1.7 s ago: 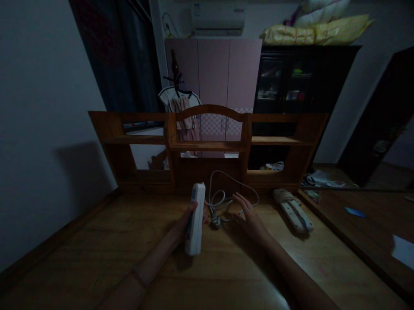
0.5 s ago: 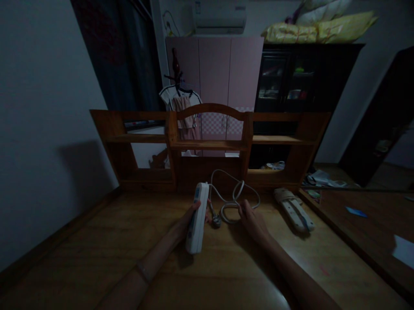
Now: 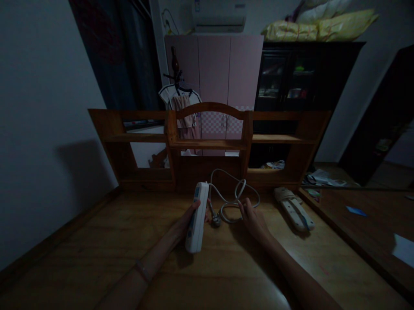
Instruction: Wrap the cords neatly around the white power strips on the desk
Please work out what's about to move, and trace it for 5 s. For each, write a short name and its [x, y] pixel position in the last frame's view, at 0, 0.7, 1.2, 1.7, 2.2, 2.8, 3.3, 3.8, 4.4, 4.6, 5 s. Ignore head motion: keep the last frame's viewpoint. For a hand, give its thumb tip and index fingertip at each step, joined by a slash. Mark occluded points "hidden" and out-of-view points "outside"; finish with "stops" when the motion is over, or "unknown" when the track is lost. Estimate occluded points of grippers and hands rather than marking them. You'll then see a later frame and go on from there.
white power strip with cord: [197, 217] [197, 217] [198, 217] [197, 216] [198, 217] [198, 217] [197, 217] [197, 217] [210, 199] [200, 214] [216, 242]
left hand: [199, 201]/[211, 203] [199, 201]/[210, 203] [199, 201]/[210, 202] [200, 201]/[210, 203] [200, 201]/[210, 203] [201, 200]/[210, 203] [200, 201]/[210, 203] [203, 202]/[211, 204] [216, 219]/[212, 197] [217, 220]/[220, 189] [222, 235]/[239, 223]
right hand: [241, 206]/[241, 206] [240, 208]/[240, 207] [240, 210]/[239, 205] [239, 214]/[237, 206] [239, 216]/[235, 208] [237, 217]/[233, 210] [237, 217]/[233, 210] [236, 214]/[233, 204] [399, 308]/outside unknown

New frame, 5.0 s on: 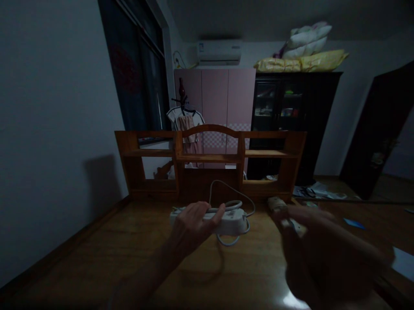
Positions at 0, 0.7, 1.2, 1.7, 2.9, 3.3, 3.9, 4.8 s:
white power strip with cord: [210, 221] [196, 247] [139, 238] [133, 228] [148, 241] [194, 238] [215, 236] [217, 247]
left hand: [215, 219]/[225, 208] [200, 262]/[210, 235] unknown
right hand: [270, 220]/[266, 204] [237, 222]/[242, 228] [265, 230]/[270, 234] [315, 263]/[316, 260] [207, 264]/[216, 263] [217, 223]/[223, 216] [231, 210]/[240, 214] [235, 211]/[236, 213]

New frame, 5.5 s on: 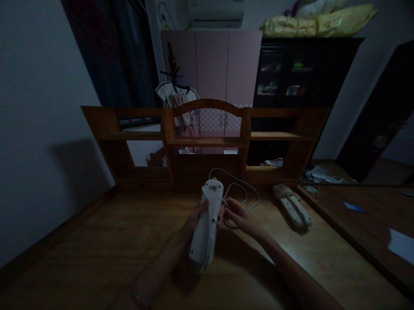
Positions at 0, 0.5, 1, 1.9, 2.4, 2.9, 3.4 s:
white power strip with cord: [206, 224] [185, 209] [192, 197] [201, 206] [202, 211] [202, 211] [206, 214]
left hand: [208, 198]/[221, 209] [193, 195]/[194, 192] [199, 201]/[190, 185] [204, 213]/[202, 197] [206, 215]/[214, 206] [206, 217]/[214, 204] [212, 221]/[213, 202]
right hand: [224, 208]/[221, 208] [226, 209]/[226, 211] [220, 217]/[221, 218] [225, 221]/[220, 222] [218, 224]/[221, 220] [219, 221]/[220, 210] [221, 221]/[223, 226]

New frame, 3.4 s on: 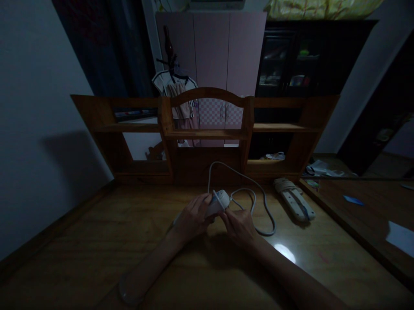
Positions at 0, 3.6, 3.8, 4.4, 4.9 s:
white power strip with cord: [207, 208] outside outside outside outside
left hand: [213, 215]/[214, 196] outside/[216, 266] outside/[181, 277] outside/[178, 281] outside
right hand: [223, 215]/[224, 220] outside/[227, 294] outside outside outside

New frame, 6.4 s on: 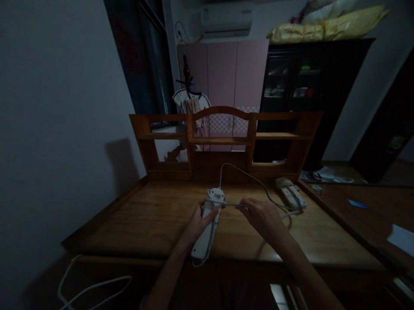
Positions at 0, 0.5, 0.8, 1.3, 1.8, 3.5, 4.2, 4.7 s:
white power strip with cord: [208, 225] [222, 227] [236, 233] [240, 234] [219, 223] [225, 219] [246, 234] [231, 223]
left hand: [217, 209]/[213, 204] [236, 221]/[230, 209] [247, 243]/[247, 228] [242, 254]/[243, 223] [226, 232]/[222, 213] [234, 225]/[230, 209] [245, 251]/[245, 230] [234, 237]/[231, 215]
right hand: [239, 207]/[243, 210] [241, 212]/[243, 216] [246, 228]/[251, 219] [237, 219]/[239, 212] [223, 210]/[223, 209] [238, 214]/[233, 213] [244, 223]/[234, 215] [232, 209]/[231, 209]

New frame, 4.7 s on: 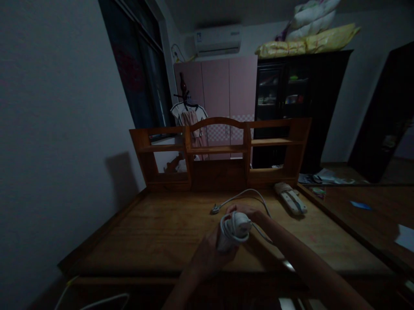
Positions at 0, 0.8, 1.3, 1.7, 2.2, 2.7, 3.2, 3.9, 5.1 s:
white power strip with cord: [232, 232] [220, 226] [215, 231] [220, 221] [239, 228] [232, 228] [225, 226] [203, 232] [246, 242]
left hand: [235, 247]/[231, 224] [228, 234]/[218, 217] [224, 223]/[216, 213] [228, 228]/[218, 216] [242, 242]/[235, 225] [240, 241]/[233, 224] [231, 234]/[223, 220] [206, 218]/[207, 222] [247, 260]/[240, 241]
right hand: [232, 218]/[231, 218] [247, 226]/[247, 230] [252, 231]/[245, 232] [240, 233]/[232, 237] [226, 219]/[226, 214] [230, 219]/[230, 220] [238, 221]/[235, 225] [248, 224]/[244, 224] [229, 219]/[225, 216]

